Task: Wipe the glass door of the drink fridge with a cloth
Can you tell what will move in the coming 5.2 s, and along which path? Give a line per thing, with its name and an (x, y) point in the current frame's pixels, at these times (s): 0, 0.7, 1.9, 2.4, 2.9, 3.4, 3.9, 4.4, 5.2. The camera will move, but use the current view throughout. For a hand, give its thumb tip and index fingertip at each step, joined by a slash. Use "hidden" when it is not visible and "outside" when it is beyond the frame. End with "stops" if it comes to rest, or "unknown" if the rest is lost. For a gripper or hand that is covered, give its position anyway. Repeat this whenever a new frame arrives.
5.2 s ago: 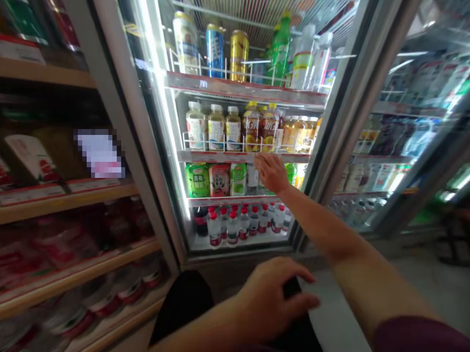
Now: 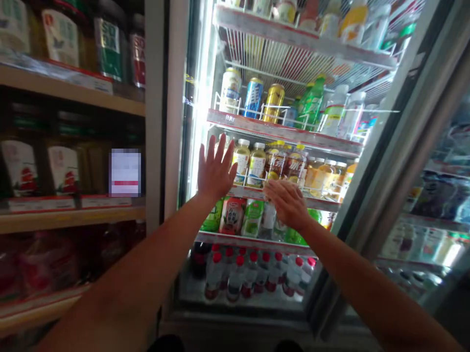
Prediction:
small beige cloth: (279, 194) (280, 160) (286, 141) (309, 138) (301, 144) (276, 160) (273, 167) (274, 163) (304, 151)
right hand: (278, 193)/(268, 179) (277, 161)/(268, 147) (282, 144)/(279, 126) (300, 142)/(304, 122) (288, 152)/(287, 131) (272, 167)/(264, 151) (267, 178)/(255, 162) (270, 168)/(259, 152) (295, 156)/(301, 134)

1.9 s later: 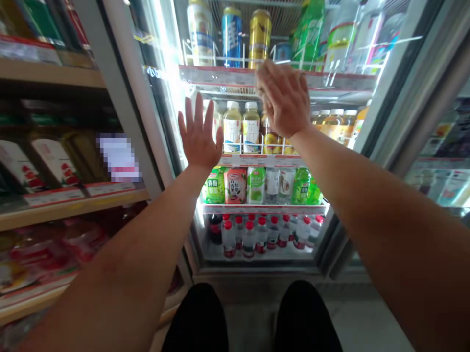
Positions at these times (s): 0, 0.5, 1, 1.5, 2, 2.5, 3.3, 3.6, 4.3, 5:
small beige cloth: (273, 86) (302, 75) (291, 85) (265, 115) (262, 124) (262, 118) (296, 95) (284, 105) (298, 102) (290, 108)
right hand: (268, 91)/(262, 67) (290, 84)/(294, 54) (277, 99)/(272, 73) (260, 124)/(250, 107) (256, 138)/(242, 121) (258, 125)/(244, 108) (286, 103)/(291, 73) (274, 118)/(268, 95) (287, 111)/(289, 83) (278, 123)/(276, 97)

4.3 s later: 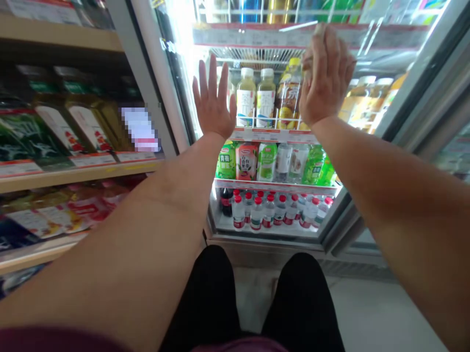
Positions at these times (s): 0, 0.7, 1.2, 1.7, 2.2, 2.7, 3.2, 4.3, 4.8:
small beige cloth: (320, 61) (309, 69) (292, 90) (303, 80) (306, 78) (297, 88) (298, 85) (302, 98) (291, 113)
right hand: (305, 72)/(312, 37) (295, 88)/(295, 56) (284, 102)/(275, 78) (291, 93)/(285, 66) (291, 91)/(287, 63) (285, 104)/(275, 81) (288, 97)/(278, 73) (290, 112)/(284, 89) (282, 124)/(272, 107)

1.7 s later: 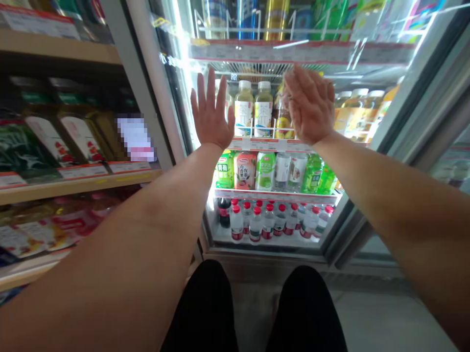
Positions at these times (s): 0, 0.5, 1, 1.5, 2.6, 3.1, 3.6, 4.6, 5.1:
small beige cloth: (301, 92) (304, 90) (296, 100) (297, 97) (300, 109) (290, 123) (288, 130) (307, 64) (288, 75)
right hand: (290, 104)/(283, 79) (290, 103)/(285, 76) (284, 115)/(273, 93) (286, 108)/(276, 85) (289, 123)/(282, 100) (281, 134)/(271, 118) (280, 142)/(269, 127) (290, 75)/(295, 43) (278, 93)/(275, 66)

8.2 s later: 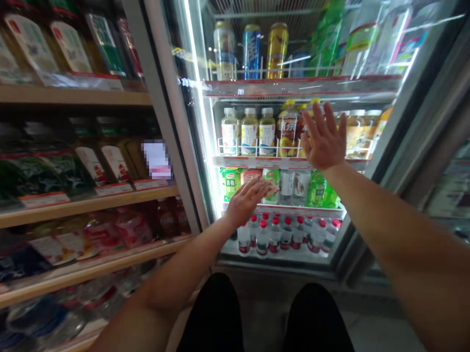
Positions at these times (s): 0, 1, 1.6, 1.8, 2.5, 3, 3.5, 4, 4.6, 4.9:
small beige cloth: (260, 188) (255, 180) (263, 175) (245, 129) (253, 171) (248, 177) (237, 187) (255, 198) (264, 183) (273, 200)
left hand: (260, 195)/(270, 187) (252, 183)/(268, 176) (255, 179)/(277, 173) (243, 151)/(264, 134) (246, 169)/(262, 162) (247, 178)/(255, 168) (235, 190)/(246, 177) (256, 201)/(265, 190) (268, 190)/(276, 179) (273, 204)/(284, 197)
right hand: (303, 136)/(303, 112) (307, 135)/(302, 114) (307, 134)/(301, 113) (307, 134)/(301, 113) (307, 134)/(301, 114) (307, 134)/(302, 114) (296, 164)/(302, 144) (295, 182)/(299, 165) (294, 189)/(298, 172) (294, 188)/(297, 172)

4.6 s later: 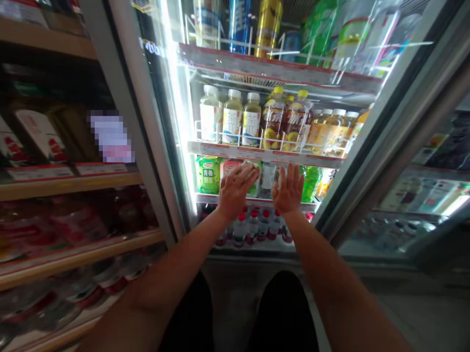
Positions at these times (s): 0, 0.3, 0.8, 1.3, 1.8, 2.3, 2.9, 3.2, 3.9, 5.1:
small beige cloth: (244, 176) (252, 194) (260, 195) (252, 199) (251, 201) (251, 201) (216, 174) (214, 197) (185, 152) (255, 163)
left hand: (248, 184)/(257, 173) (252, 199)/(263, 192) (262, 200)/(272, 191) (255, 203)/(265, 194) (251, 207)/(261, 197) (251, 205)/(263, 196) (221, 184)/(229, 171) (219, 201)/(229, 191) (193, 165)/(193, 145) (251, 172)/(262, 163)

